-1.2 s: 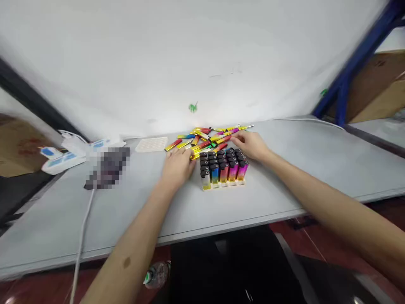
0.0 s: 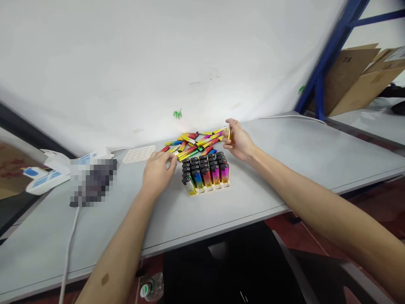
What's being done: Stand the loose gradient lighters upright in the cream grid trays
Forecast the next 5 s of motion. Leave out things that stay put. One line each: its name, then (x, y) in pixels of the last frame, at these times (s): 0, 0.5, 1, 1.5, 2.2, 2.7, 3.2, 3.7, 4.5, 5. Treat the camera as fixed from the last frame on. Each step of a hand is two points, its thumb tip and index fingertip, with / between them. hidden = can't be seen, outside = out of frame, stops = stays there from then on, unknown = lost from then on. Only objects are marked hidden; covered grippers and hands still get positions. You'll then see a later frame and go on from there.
silver-gold gradient lighter: (228, 133) (235, 132) (234, 133) (229, 135) (204, 180) (199, 185) stops
blue-gold gradient lighter: hidden (171, 173) (174, 167) (173, 167) (176, 165) (179, 161) (180, 159) (184, 144) (234, 136) (231, 141)
left hand: (175, 158)/(177, 162) (171, 161)/(170, 166) (168, 170)/(178, 163) (171, 170)/(177, 161) (176, 168)/(178, 167) (175, 167)/(180, 165) (179, 164)/(183, 158) (184, 157)/(184, 148) (179, 167)/(182, 165) (179, 168)/(182, 162)
right hand: (227, 117)/(227, 123) (232, 122)/(236, 134) (231, 123)/(234, 136) (230, 120)/(224, 132) (205, 182)/(206, 174) (199, 180)/(201, 181) (197, 167)/(198, 167) (184, 151)/(183, 149) (229, 126)/(229, 135) (228, 130)/(233, 145)

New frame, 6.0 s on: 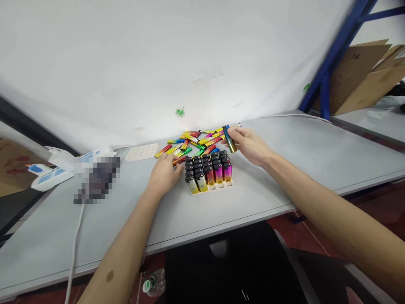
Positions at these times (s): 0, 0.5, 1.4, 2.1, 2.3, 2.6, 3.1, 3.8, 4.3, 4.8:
blue-gold gradient lighter: (229, 139) (212, 179) stops
red-gold gradient lighter: (180, 160) (173, 153) (184, 146) (235, 136) (231, 140) (234, 138) (234, 139) (233, 142) (223, 176) (220, 177)
green-gold gradient lighter: (185, 152) (185, 152) hidden (183, 162) (181, 165) (180, 163) (180, 162) (178, 159) stops
left hand: (178, 165)/(180, 162) (178, 157)/(177, 155) (188, 154)/(188, 147) (182, 167)/(183, 164) (180, 168)/(182, 163) (181, 169)/(182, 163) (181, 168)/(179, 163) (180, 165)/(180, 156) (182, 163)/(182, 157) (182, 158)/(183, 152)
right hand: (226, 129)/(226, 137) (218, 180)/(215, 171) (189, 147)/(188, 144) (232, 125)/(227, 132) (223, 130)/(227, 136) (233, 123)/(234, 142) (232, 124)/(235, 142) (231, 128)/(226, 141) (224, 177)/(227, 170) (221, 181)/(222, 171)

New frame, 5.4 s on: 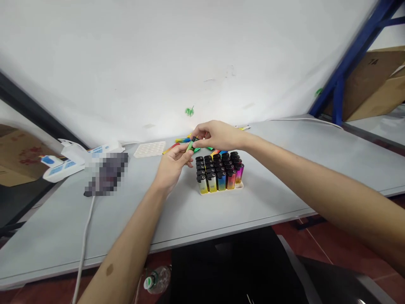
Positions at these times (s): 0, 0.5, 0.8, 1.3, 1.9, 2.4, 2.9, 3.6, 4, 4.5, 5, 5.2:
cream grid tray filled with lighters: (221, 183) (221, 183) (221, 183) (221, 183) (221, 183) (221, 183) (221, 183) (221, 183) (221, 183) (221, 183) (229, 181) (228, 181)
green-gold gradient lighter: (190, 145) (243, 126) (250, 137) (246, 136) (244, 139) (242, 140) (256, 167) (239, 176) (239, 177) (239, 177) (245, 176) (244, 176)
green-gold gradient lighter: (194, 151) (194, 151) (192, 157) (190, 160) (190, 158) (188, 152) (189, 152) (190, 151) (192, 160) (191, 162) (195, 164) (195, 164)
left hand: (195, 151)/(194, 147) (187, 160)/(188, 152) (187, 162)/(187, 161) (186, 163)/(190, 158) (187, 165)/(185, 159) (187, 156)/(186, 153) (191, 155)/(190, 149) (191, 156)/(188, 149) (191, 164)/(194, 160) (191, 163)/(194, 160) (160, 159)/(160, 151) (162, 156)/(159, 154)
right hand: (193, 147)/(193, 142) (243, 117)/(238, 115) (244, 130)/(243, 136) (245, 123)/(244, 142) (242, 127)/(246, 144) (242, 126)/(237, 144) (252, 162)/(254, 163) (238, 180)/(246, 164) (234, 195)/(222, 150) (233, 193)/(223, 154) (237, 193)/(226, 157) (236, 192)/(226, 157)

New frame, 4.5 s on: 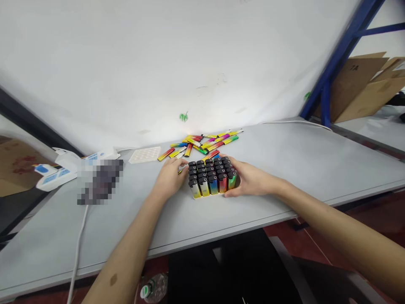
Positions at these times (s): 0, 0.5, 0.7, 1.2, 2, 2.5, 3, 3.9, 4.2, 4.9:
cream grid tray filled with lighters: (213, 187) (220, 186) (219, 186) (175, 186) (134, 164) (141, 159) stops
cream grid tray: (146, 155) (145, 155) (142, 158) (121, 148) (117, 124) (137, 126) (207, 186) (220, 185) (220, 185) (220, 181)
silver-gold gradient lighter: (204, 187) (209, 185) (209, 186) (168, 183) hidden hidden hidden hidden hidden hidden
blue-gold gradient lighter: (213, 185) (219, 184) (219, 184) (176, 183) hidden hidden hidden hidden hidden hidden
red-gold gradient lighter: (223, 183) (228, 183) (228, 183) (185, 183) (141, 160) hidden hidden hidden hidden hidden
green-gold gradient lighter: (232, 181) (238, 180) (237, 180) (193, 183) (147, 159) hidden hidden hidden hidden hidden
green-gold gradient lighter: (183, 168) (186, 170) (186, 170) (186, 170) (186, 170) (186, 170) (186, 170) (213, 161) (215, 155) (243, 140)
left hand: (186, 168)/(189, 165) (155, 164)/(155, 156) (158, 162)/(155, 160) (130, 146)/(129, 145) (122, 134)/(123, 128) (142, 136)/(144, 131) (233, 191)/(225, 190) (203, 167)/(205, 165) (209, 165)/(207, 165) (217, 175)/(214, 172)
right hand: (226, 197)/(216, 159) (230, 197)/(220, 161) (229, 196)/(220, 162) (185, 199)/(194, 161) (143, 170)/(155, 149) (165, 164)/(164, 158) (220, 144)/(215, 144) (220, 156)/(223, 161) (220, 144)/(221, 151) (242, 122)/(237, 143)

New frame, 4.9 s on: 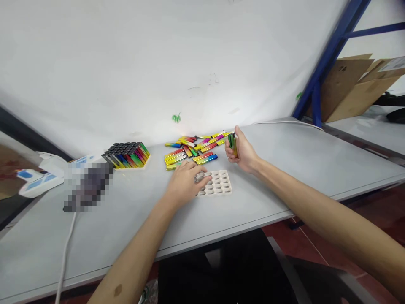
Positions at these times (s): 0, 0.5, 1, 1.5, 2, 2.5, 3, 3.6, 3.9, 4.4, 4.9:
green-gold gradient lighter: (232, 142) (231, 145) (231, 146) (225, 148) (188, 169) stops
blue-gold gradient lighter: (208, 159) (208, 159) (208, 159) (208, 159) (207, 159) (207, 159) (207, 159) (212, 151) (228, 146) (220, 144) (224, 145)
left hand: (209, 177)/(206, 174) (200, 169)/(199, 172) (196, 167)/(197, 171) (189, 167)/(189, 170) (181, 167)/(185, 168) (194, 192)/(192, 165) (201, 198)/(191, 175) (200, 197)/(192, 174) (201, 197)/(193, 173) (201, 197)/(190, 176) (200, 196)/(190, 176)
right hand: (233, 124)/(229, 144) (228, 137)/(233, 148) (227, 137)/(232, 149) (224, 138)/(221, 148) (187, 168)/(189, 165) (189, 172)/(189, 169) (216, 158)/(215, 153) (215, 148)/(219, 144) (219, 138)/(217, 133) (215, 144)/(211, 140) (222, 131)/(227, 150)

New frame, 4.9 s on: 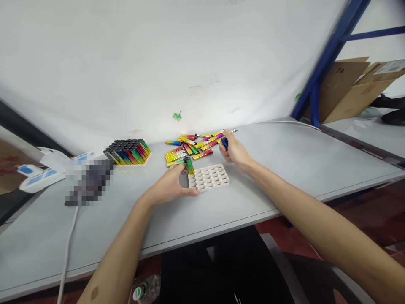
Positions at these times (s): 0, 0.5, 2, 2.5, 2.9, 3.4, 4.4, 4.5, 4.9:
blue-gold gradient lighter: (224, 144) (224, 144) (198, 164) stops
red-gold gradient lighter: (202, 155) (202, 155) hidden (207, 152) (210, 155) (233, 137) (228, 141) stops
right hand: (223, 129)/(227, 148) (221, 132)/(225, 148) (198, 166)/(196, 165) (207, 153)/(204, 149) (214, 160)/(213, 154) (230, 124)/(227, 135) (224, 133)/(228, 145) stops

